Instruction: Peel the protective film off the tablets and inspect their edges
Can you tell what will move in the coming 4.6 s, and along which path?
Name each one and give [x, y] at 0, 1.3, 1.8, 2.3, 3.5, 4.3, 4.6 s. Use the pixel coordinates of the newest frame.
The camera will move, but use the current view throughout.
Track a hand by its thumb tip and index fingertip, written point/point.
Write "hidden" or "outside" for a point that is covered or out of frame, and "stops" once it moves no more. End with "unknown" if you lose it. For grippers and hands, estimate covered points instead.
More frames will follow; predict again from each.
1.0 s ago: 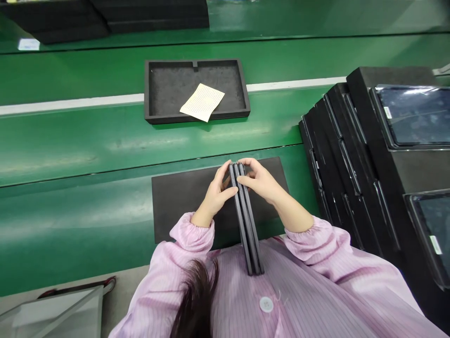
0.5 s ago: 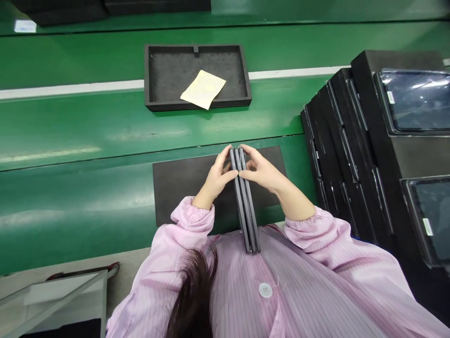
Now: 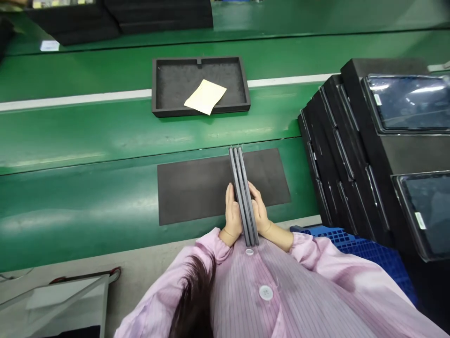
gray tablet with protective film: [248, 196] [253, 173] [246, 196] [239, 161] outside [276, 235] [264, 238]
gray tablet with protective film: [244, 196] [248, 174] [241, 197] [233, 163] outside [268, 235] [258, 242]
gray tablet with protective film: [239, 197] [242, 175] [234, 198] [228, 165] outside [259, 236] [250, 242]
left hand: [234, 202]/[231, 183] [226, 126]/[242, 130] [213, 162]/[236, 159] [225, 171]/[219, 144] unknown
right hand: [254, 202]/[249, 183] [248, 127]/[232, 126] [244, 161]/[231, 142] [251, 159]/[242, 132] unknown

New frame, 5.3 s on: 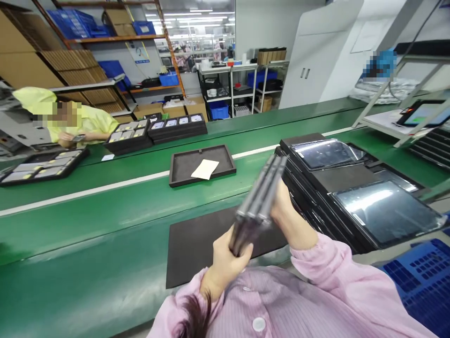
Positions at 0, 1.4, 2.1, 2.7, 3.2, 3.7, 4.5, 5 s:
gray tablet with protective film: [269, 195] [230, 249] [262, 222] [245, 226] stops
gray tablet with protective film: [260, 195] [211, 248] [179, 257] [179, 230] [175, 244] [189, 251] [168, 252] [168, 252]
gray tablet with protective film: [252, 195] [218, 257] [187, 265] [198, 237] [201, 252] [158, 280] [165, 267] [174, 258]
left hand: [250, 242]/[244, 229] [204, 264]/[205, 261] [178, 276]/[178, 273] [189, 260]/[188, 258] [187, 277]/[197, 268] [156, 285]/[158, 286] [148, 295]/[154, 287] unknown
right hand: [270, 174]/[255, 182] [244, 235]/[243, 229] [243, 228]/[243, 222] unknown

